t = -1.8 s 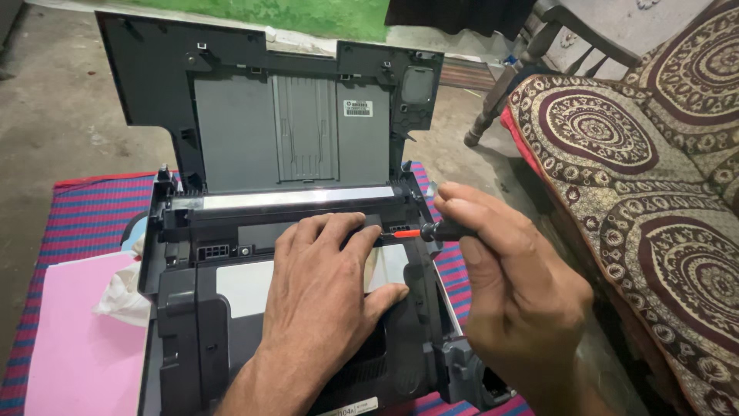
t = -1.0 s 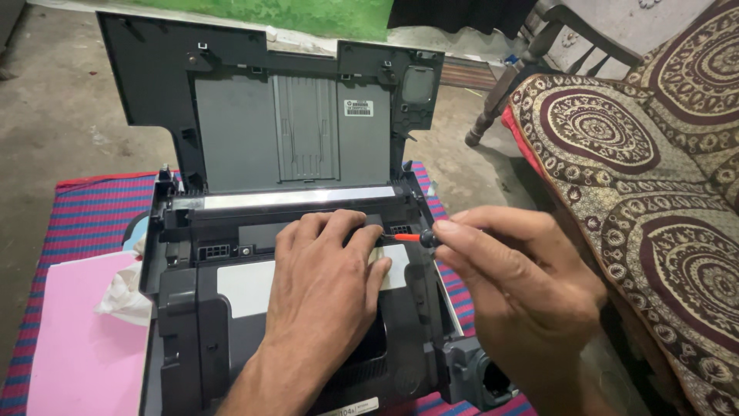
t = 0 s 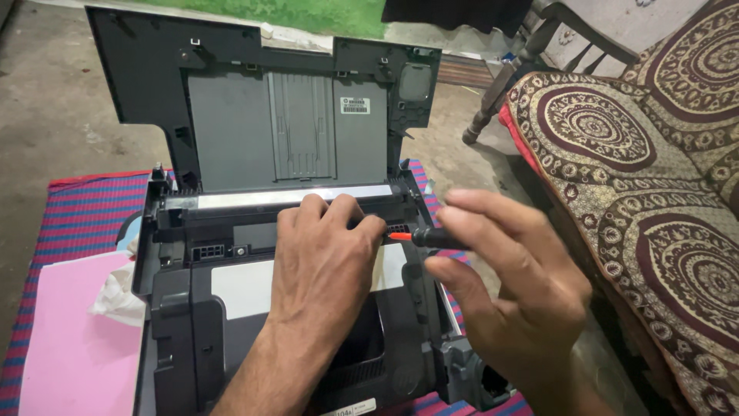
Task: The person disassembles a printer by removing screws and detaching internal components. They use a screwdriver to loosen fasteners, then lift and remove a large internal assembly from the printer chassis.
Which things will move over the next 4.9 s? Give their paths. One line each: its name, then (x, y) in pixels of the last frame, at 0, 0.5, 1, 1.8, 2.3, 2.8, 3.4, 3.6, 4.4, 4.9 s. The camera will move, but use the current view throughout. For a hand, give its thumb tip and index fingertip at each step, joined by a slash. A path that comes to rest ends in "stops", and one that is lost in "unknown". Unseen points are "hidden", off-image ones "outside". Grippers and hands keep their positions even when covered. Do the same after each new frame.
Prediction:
screwdriver with black handle and orange shaft: (423, 237) (426, 230) (421, 227) (414, 234) (423, 234) (421, 228) (429, 231) (456, 223) (451, 236) (448, 242)
small silver screw: hidden hidden hidden hidden hidden hidden hidden hidden (399, 218) (405, 235)
left hand: (364, 241)/(374, 232) (369, 239)/(370, 235) (372, 241)/(368, 239) (375, 236)/(367, 240) (372, 237)/(368, 238) (369, 238)/(367, 240) (366, 238)/(364, 244) (371, 233)/(368, 239) (397, 225)/(396, 214) (401, 233)/(391, 221)
right hand: (432, 254)/(453, 213) (448, 237)/(459, 201) (438, 237)/(457, 196) (417, 248)/(436, 224) (420, 230)/(442, 208) (432, 233)/(448, 205) (438, 236)/(465, 195) (471, 227)/(523, 187) (423, 235)/(421, 212) (414, 245)/(415, 228)

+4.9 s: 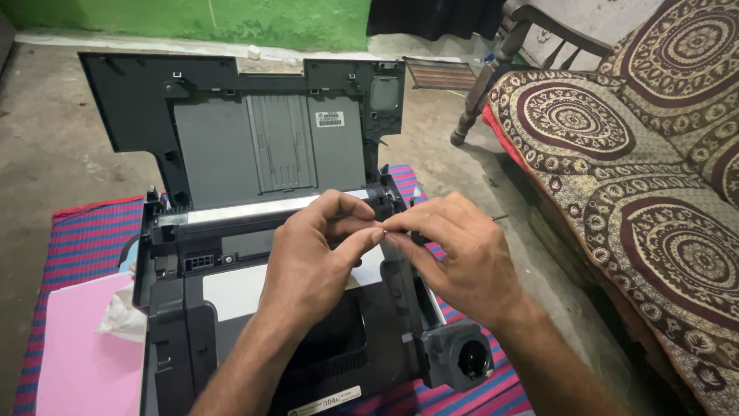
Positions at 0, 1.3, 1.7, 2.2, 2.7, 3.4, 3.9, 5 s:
screwdriver with black handle and orange shaft: (423, 236) (484, 220) (479, 214) (460, 229) (437, 261) (432, 269) stops
small silver screw: (383, 232) (448, 215) (448, 215) (438, 233) hidden hidden hidden hidden
left hand: (379, 230)/(370, 220) (382, 265)/(372, 238) (377, 268)/(364, 243) (371, 269)/(361, 243) (361, 273)/(350, 244) (347, 287)/(334, 257) (398, 262)/(396, 217) (419, 264)/(410, 227)
right hand: (392, 241)/(390, 225) (453, 222)/(456, 211) (454, 219)/(453, 210) (442, 236)/(442, 228) (411, 267)/(411, 261) (399, 275)/(400, 270) (391, 273)/(393, 265) (400, 275)/(401, 264)

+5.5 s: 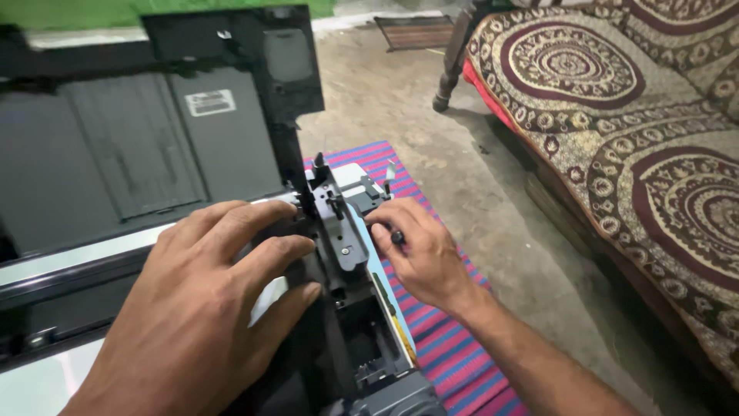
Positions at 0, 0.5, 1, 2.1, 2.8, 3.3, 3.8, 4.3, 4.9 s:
screwdriver with black handle and orange shaft: (397, 237) (383, 207) (49, 313) outside outside outside outside outside outside
left hand: (310, 297)/(303, 250) (126, 348)/(110, 300) outside (12, 339)/(19, 315) outside/(10, 296) outside/(10, 310) outside/(15, 320) outside/(6, 325) outside/(8, 315)
right hand: (377, 230)/(373, 219) (349, 174)/(354, 176) outside/(72, 232) outside outside outside outside outside outside

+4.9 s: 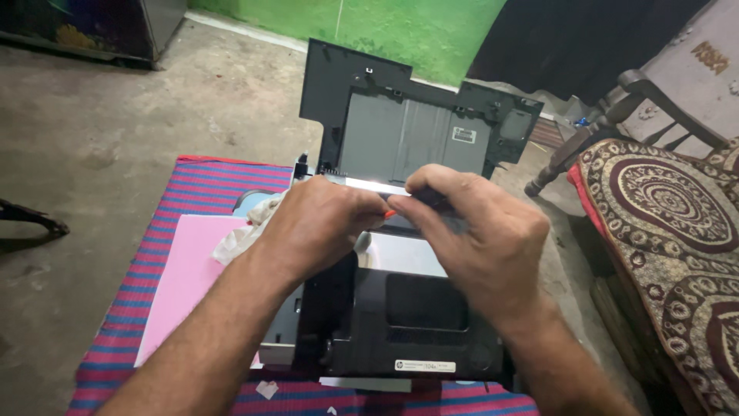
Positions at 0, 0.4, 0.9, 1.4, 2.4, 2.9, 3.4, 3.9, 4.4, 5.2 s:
screwdriver with black handle and orange shaft: (408, 202) (400, 202) (391, 208) (391, 208) (392, 204) (388, 203) (389, 205) (388, 208) (382, 205) (399, 200)
left hand: (378, 219)/(389, 210) (374, 219)/(382, 216) (367, 227)/(372, 222) (366, 222)/(377, 217) (372, 222)/(368, 221) (374, 222)/(376, 215) (363, 223)/(379, 216) (358, 222)/(379, 214) (366, 223)/(374, 220) (368, 224)/(376, 219)
right hand: (399, 196)/(413, 175) (396, 207)/(405, 180) (375, 212)/(388, 191) (387, 204)/(394, 190) (397, 193)/(391, 172) (395, 201)/(387, 175) (399, 199)/(388, 171) (396, 209)/(393, 188) (387, 212)/(389, 188) (391, 214)/(399, 176)

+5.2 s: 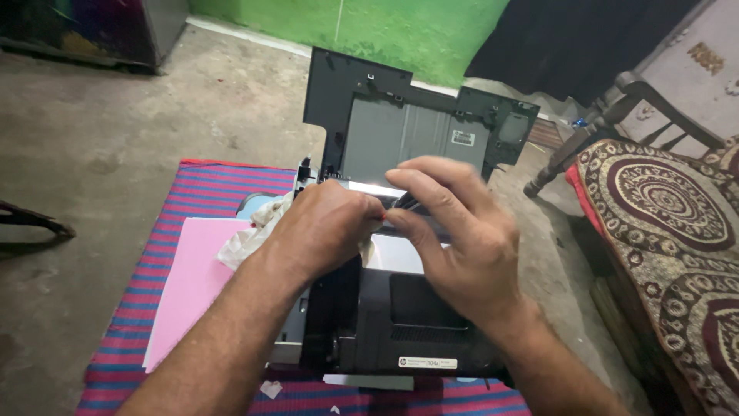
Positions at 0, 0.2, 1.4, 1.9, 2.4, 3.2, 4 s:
screwdriver with black handle and orange shaft: (400, 203) (399, 206) (403, 190) (407, 188) (405, 195) stops
right hand: (392, 216)/(399, 181) (401, 199)/(400, 173) (406, 185)/(400, 160) (399, 197)/(397, 159) (414, 189)/(409, 156) (412, 202)/(404, 170) (419, 210)/(408, 172)

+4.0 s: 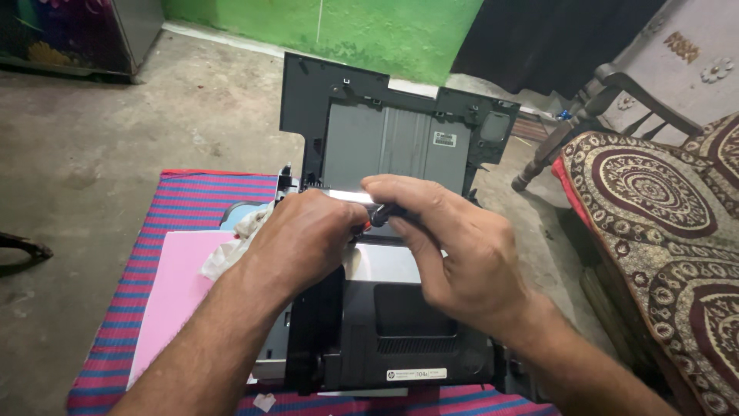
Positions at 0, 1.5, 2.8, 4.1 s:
screwdriver with black handle and orange shaft: (379, 216) (367, 233) (382, 218) (380, 219)
right hand: (396, 225)/(381, 189) (379, 241)/(371, 211) (394, 217)/(388, 186) (380, 237)/(386, 203)

